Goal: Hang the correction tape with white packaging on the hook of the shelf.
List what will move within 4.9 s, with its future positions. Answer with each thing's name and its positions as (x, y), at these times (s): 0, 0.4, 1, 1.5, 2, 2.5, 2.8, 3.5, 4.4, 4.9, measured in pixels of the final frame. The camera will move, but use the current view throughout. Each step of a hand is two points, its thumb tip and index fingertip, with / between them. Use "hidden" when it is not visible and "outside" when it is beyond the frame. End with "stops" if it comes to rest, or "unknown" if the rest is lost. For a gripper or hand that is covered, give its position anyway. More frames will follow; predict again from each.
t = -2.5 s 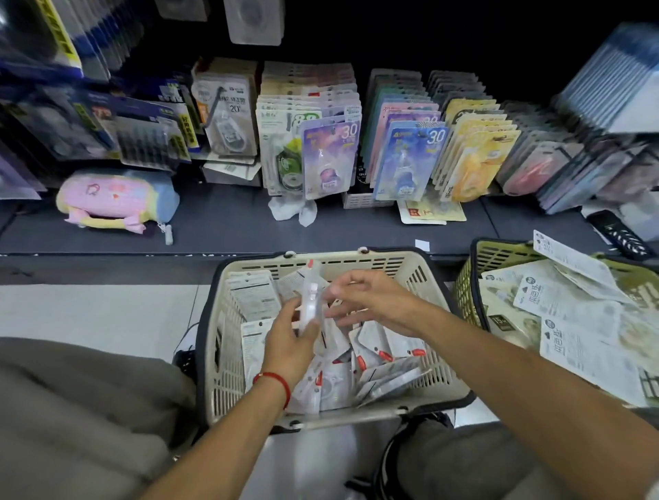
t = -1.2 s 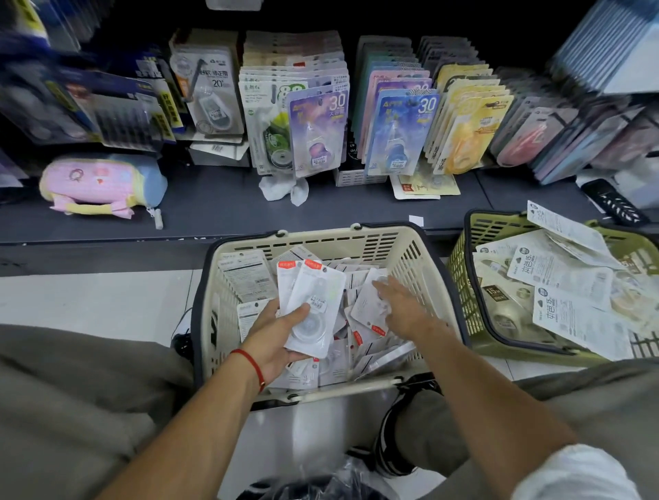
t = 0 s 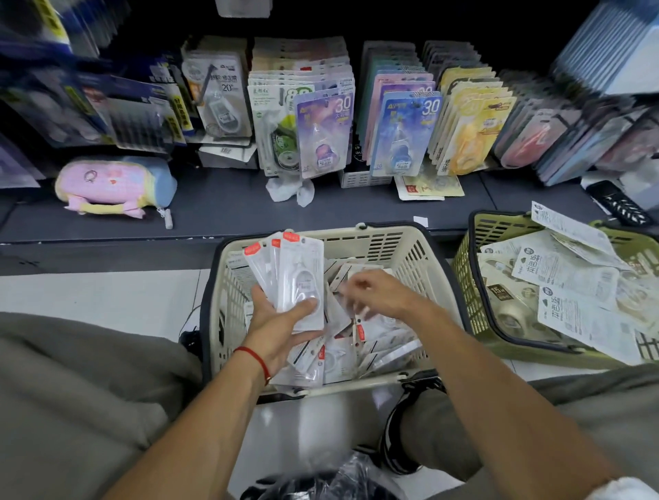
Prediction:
white correction tape pack: hidden (391, 337) (299, 182) outside outside outside outside hidden hidden hidden
white correction tape pack: (302, 282) (304, 280) (269, 193) outside outside outside outside outside outside hidden
white correction tape pack: (276, 270) (275, 269) (238, 183) outside outside outside outside outside outside outside
white correction tape pack: (262, 273) (262, 273) (213, 186) outside outside outside outside outside outside outside
left hand: (317, 302)/(287, 277) (320, 298)/(292, 273) (301, 210)/(269, 192) (231, 37)/outside (160, 36)/outside (164, 30)/outside (189, 26)/outside (147, 18)/outside outside (151, 20)/outside
right hand: (339, 292)/(343, 300) (409, 326)/(402, 320) (323, 191)/(315, 186) (256, 2)/(257, 32) outside (234, 7)/(252, 36) (179, 4)/(177, 5) outside (174, 2)/(168, 10) outside

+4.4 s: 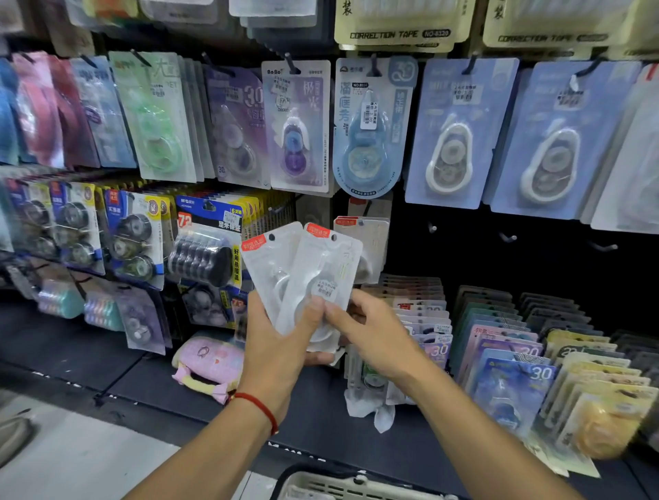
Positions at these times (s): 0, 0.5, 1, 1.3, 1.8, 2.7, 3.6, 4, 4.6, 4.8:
white correction tape pack: (321, 287) (361, 268) (363, 259) (377, 242) hidden hidden hidden hidden hidden hidden
white correction tape pack: (273, 273) (288, 281) (304, 278) (329, 284) (348, 276) (317, 248) (362, 340) stops
left hand: (317, 297)/(290, 281) (302, 307)/(288, 282) (309, 297)/(290, 277) (331, 312)/(318, 270) (340, 305)/(328, 274) (325, 347)/(327, 307) outside outside outside outside
right hand: (322, 299)/(315, 298) (363, 274)/(364, 265) (369, 279)/(380, 268) (343, 290)/(348, 289) (365, 269)/(369, 275) (363, 282)/(349, 249) outside outside outside outside

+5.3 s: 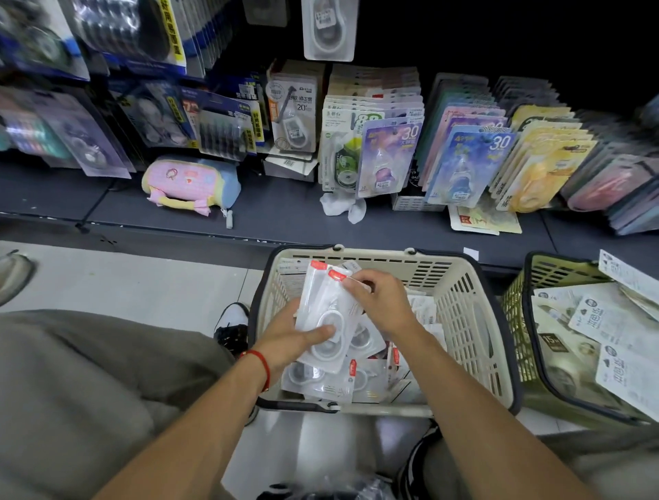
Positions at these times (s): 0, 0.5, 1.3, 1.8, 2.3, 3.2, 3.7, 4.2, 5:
white correction tape pack: hidden hidden (352, 253) (321, 249) (360, 112) outside outside outside hidden
white correction tape pack: hidden hidden hidden (307, 259) (335, 135) (236, 21) (252, 34) (302, 37) outside
white correction tape pack: (333, 320) (314, 321) (324, 266) (288, 259) (315, 127) outside outside (238, 17) (244, 22)
white correction tape pack: (312, 299) (291, 301) (307, 256) (272, 237) (297, 127) outside (174, 6) (204, 16) (198, 13)
left hand: (337, 324)/(325, 301) (316, 325)/(302, 306) (338, 280)/(316, 260) (340, 290)/(306, 247) (360, 159)/(328, 113) (254, 35)/(194, 2) (269, 48)/(213, 14) (266, 28)/(244, 24) (261, 36)/(234, 22)
right hand: (345, 277)/(346, 284) (390, 304)/(387, 276) (344, 259)/(364, 254) (341, 261)/(346, 237) (367, 142)/(369, 145) outside (323, 33)/(338, 27) (318, 31)/(315, 50) (323, 33)/(320, 43)

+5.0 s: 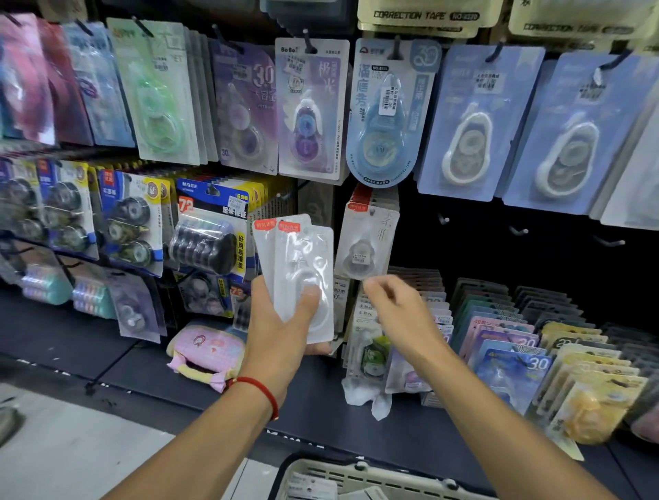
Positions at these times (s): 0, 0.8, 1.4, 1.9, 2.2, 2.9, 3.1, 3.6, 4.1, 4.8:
beige shopping basket: (371, 482) (371, 482) (371, 482) (371, 482) (371, 482) (371, 482) outside outside outside outside
white correction tape pack: (305, 281) (369, 260) (370, 244) (387, 226) hidden hidden hidden hidden hidden hidden
white correction tape pack: (267, 258) (294, 272) (296, 271) (345, 269) (369, 257) (364, 253) stops
left hand: (315, 284)/(295, 270) (305, 289)/(293, 269) (308, 297)/(294, 272) (347, 297)/(331, 258) (353, 304)/(340, 263) (330, 411)/(325, 381) outside/(312, 452) outside/(315, 461) outside/(372, 465) outside
right hand: (367, 277)/(362, 278) (376, 264)/(379, 263) (361, 298)/(356, 255) (355, 282)/(357, 281) (382, 269)/(381, 268) (459, 430)/(466, 425) outside outside outside outside

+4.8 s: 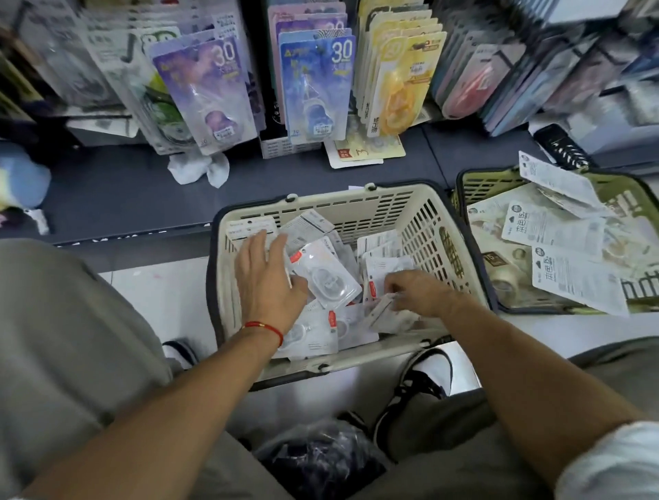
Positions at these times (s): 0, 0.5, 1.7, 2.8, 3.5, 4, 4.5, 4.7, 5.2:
white correction tape pack: hidden hidden hidden (366, 259) (359, 161) outside outside outside outside
white correction tape pack: hidden hidden (399, 253) (321, 273) (323, 183) outside outside outside outside
white correction tape pack: hidden (357, 266) (327, 276) (295, 269) (278, 174) outside outside outside outside
white correction tape pack: hidden (346, 261) (303, 268) (283, 266) (270, 174) outside outside outside outside
left hand: (294, 278)/(283, 239) (377, 307)/(342, 252) (341, 293)/(325, 266) (337, 289)/(305, 258) (344, 220)/(312, 169) outside outside outside outside
right hand: (391, 306)/(388, 295) (352, 257)/(350, 254) (389, 238)/(391, 232) (372, 257)/(372, 250) (356, 173)/(356, 136) outside outside outside outside

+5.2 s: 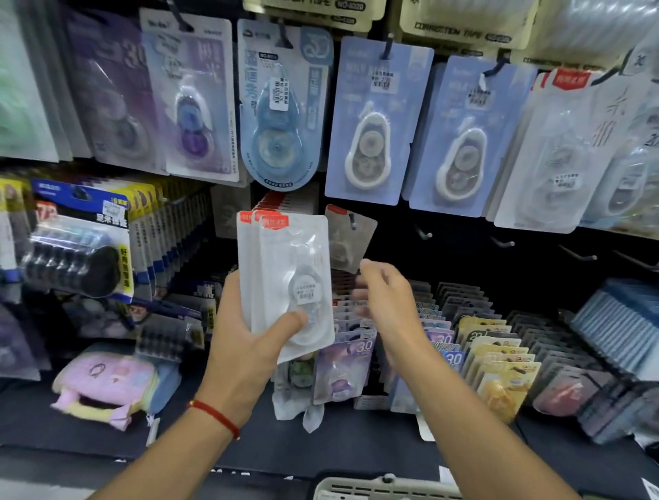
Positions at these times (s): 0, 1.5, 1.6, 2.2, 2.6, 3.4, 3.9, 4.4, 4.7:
white correction tape pack: (297, 286) (346, 247) (350, 244) hidden hidden hidden hidden hidden hidden
white correction tape pack: (257, 270) (287, 270) (296, 275) (333, 284) (354, 279) (355, 239) hidden hidden hidden
white correction tape pack: (245, 266) (244, 259) (255, 263) (283, 272) (278, 272) (310, 274) (349, 282) (345, 245) (350, 235)
left hand: (303, 316)/(275, 266) (296, 278)/(271, 262) (301, 283)/(275, 264) (297, 280)/(296, 271) (275, 279)/(276, 265) (304, 293)/(303, 269) (338, 300)/(326, 275) (307, 332)/(303, 276) (306, 343)/(304, 289)
right hand: (364, 261)/(357, 267) (352, 256)/(358, 266) (353, 261)/(360, 278) (340, 296)/(340, 287) (359, 282)/(360, 277) (359, 273)/(352, 278) (365, 287)/(358, 286) (351, 252)/(354, 259) (354, 266)/(368, 274)

